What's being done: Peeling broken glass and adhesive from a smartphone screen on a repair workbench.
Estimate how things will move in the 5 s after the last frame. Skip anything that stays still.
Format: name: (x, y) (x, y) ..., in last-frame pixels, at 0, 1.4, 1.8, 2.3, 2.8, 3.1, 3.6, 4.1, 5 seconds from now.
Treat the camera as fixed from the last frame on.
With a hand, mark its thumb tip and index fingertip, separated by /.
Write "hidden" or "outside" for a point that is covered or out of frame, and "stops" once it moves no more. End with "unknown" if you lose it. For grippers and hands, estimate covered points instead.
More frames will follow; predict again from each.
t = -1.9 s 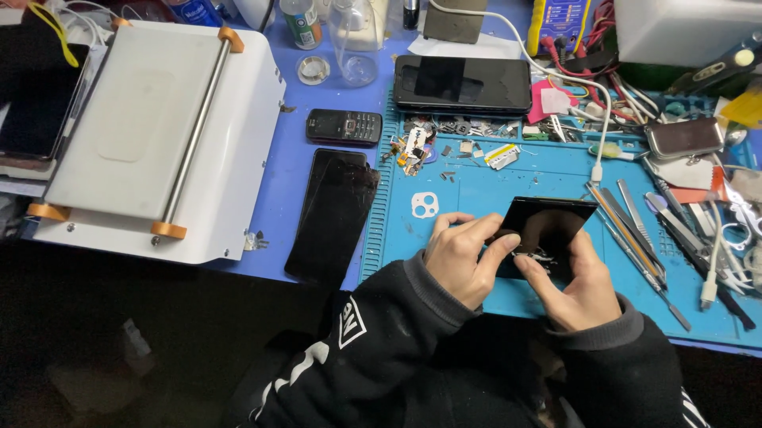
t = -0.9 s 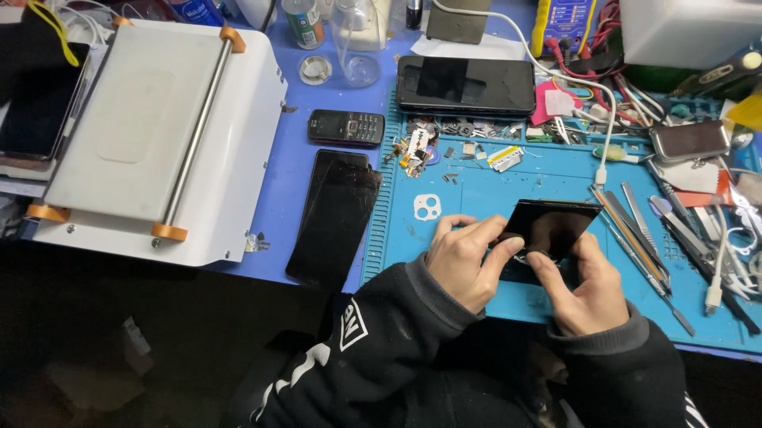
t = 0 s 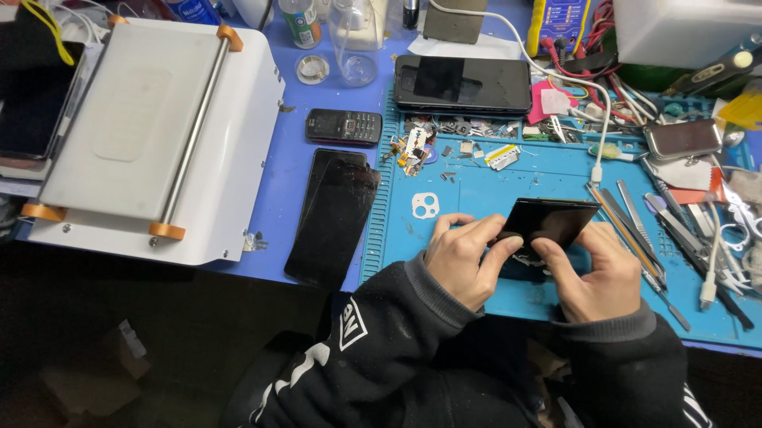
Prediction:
right hand: (539, 243)/(550, 226) (541, 260)/(566, 249) (541, 250)/(552, 238) (543, 264)/(557, 250) (545, 270)/(562, 252) (546, 251)/(569, 251) (546, 269)/(564, 255) (544, 275)/(557, 257) (547, 264)/(560, 251)

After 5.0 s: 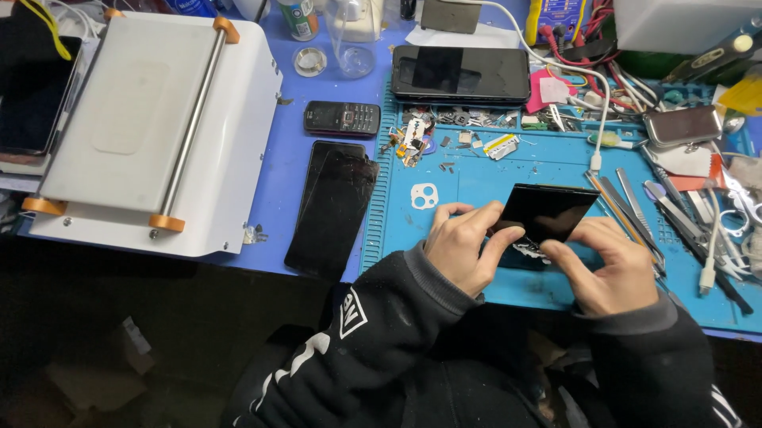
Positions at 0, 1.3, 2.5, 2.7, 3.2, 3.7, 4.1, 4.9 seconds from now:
black smartphone display panel with adhesive residue: (541, 224) (541, 223) (540, 222) (541, 223) (544, 220) (558, 203) (557, 201) (547, 222)
left hand: (517, 233)/(505, 227) (518, 233)/(506, 228) (515, 234)/(507, 222) (516, 232)/(511, 228) (522, 232)/(507, 228) (512, 223)/(513, 227) (505, 213)/(512, 222) (514, 233)/(519, 220)
right hand: (548, 251)/(561, 238) (565, 250)/(568, 242) (562, 259)/(564, 248) (557, 260)/(563, 248) (554, 245)/(564, 240) (584, 215)/(574, 219) (585, 213)/(574, 218) (536, 244)/(543, 225)

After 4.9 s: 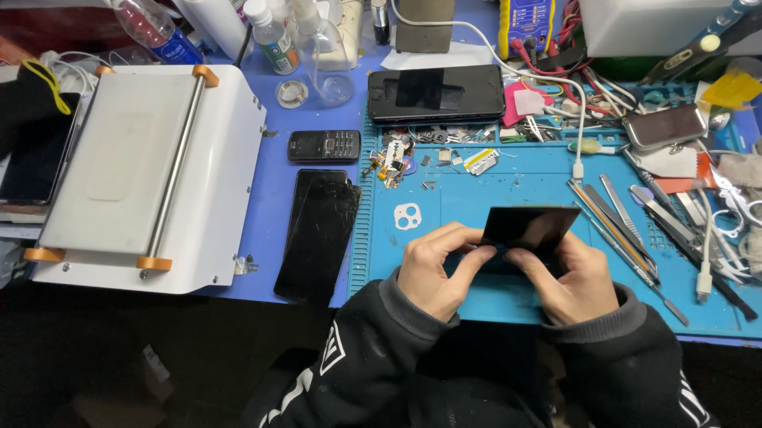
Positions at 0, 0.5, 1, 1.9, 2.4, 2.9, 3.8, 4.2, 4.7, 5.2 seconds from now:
left hand: (487, 252)/(492, 239) (491, 258)/(488, 244) (489, 250)/(487, 246) (500, 249)/(485, 247) (497, 258)/(492, 245) (499, 252)/(491, 247) (505, 254)/(488, 248) (498, 260)/(489, 248) (503, 254)/(491, 246) (497, 261)/(492, 249)

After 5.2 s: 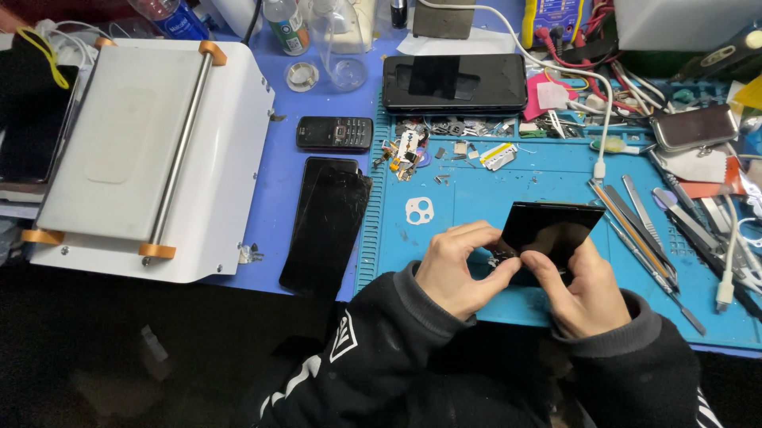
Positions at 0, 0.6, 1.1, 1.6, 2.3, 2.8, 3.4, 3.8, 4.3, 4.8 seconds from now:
left hand: (515, 265)/(510, 251) (521, 264)/(506, 252) (535, 271)/(509, 252) (519, 266)/(508, 254) (525, 266)/(508, 255) (521, 266)/(509, 256) stops
right hand: (532, 261)/(540, 235) (523, 279)/(532, 232) (535, 274)/(540, 232) (532, 261)/(551, 251) (544, 260)/(547, 245) (538, 278)/(541, 245) (536, 273)/(542, 237) (541, 270)/(551, 250) (542, 263)/(546, 247) (544, 276)/(542, 247)

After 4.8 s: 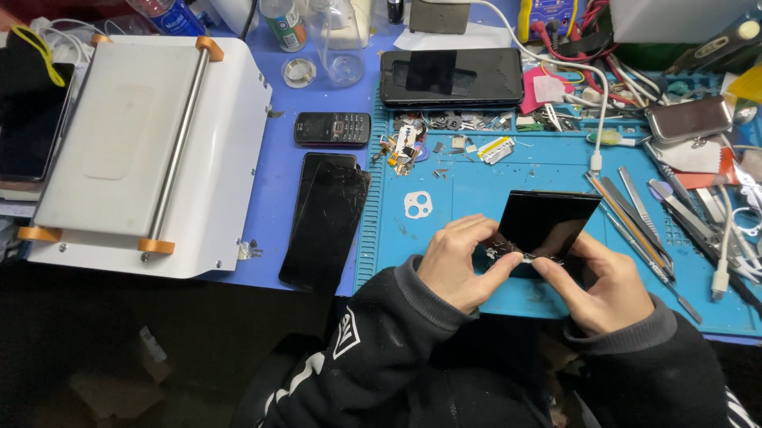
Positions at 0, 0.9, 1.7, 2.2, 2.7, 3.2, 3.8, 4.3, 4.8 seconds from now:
right hand: (542, 268)/(541, 239) (541, 260)/(545, 240) (543, 265)/(556, 250) (545, 255)/(564, 250) (549, 266)/(564, 252) (551, 271)/(562, 253) (557, 266)/(565, 252) (557, 266)/(566, 250) (561, 263)/(570, 248)

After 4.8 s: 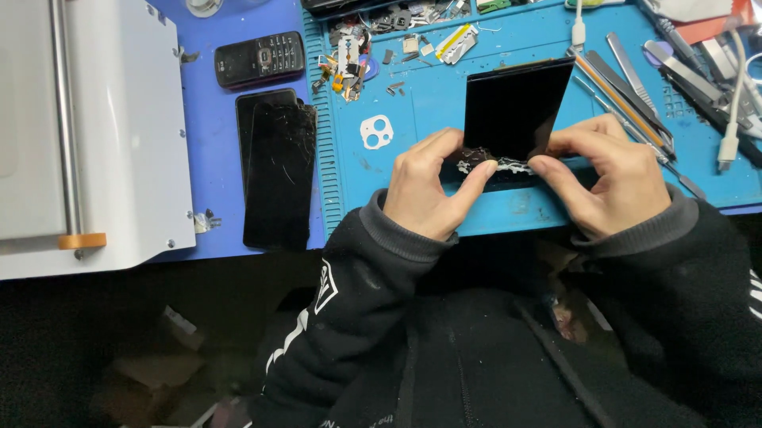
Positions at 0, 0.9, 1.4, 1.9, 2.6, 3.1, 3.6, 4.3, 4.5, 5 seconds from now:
right hand: (538, 169)/(547, 149) (533, 155)/(546, 143) (553, 152)/(555, 145) (559, 158)/(550, 152) (542, 158)/(548, 148) (561, 160)/(557, 154) (543, 180)/(544, 161) (532, 166)/(538, 153) (532, 174)/(542, 157) (531, 175)/(540, 158)

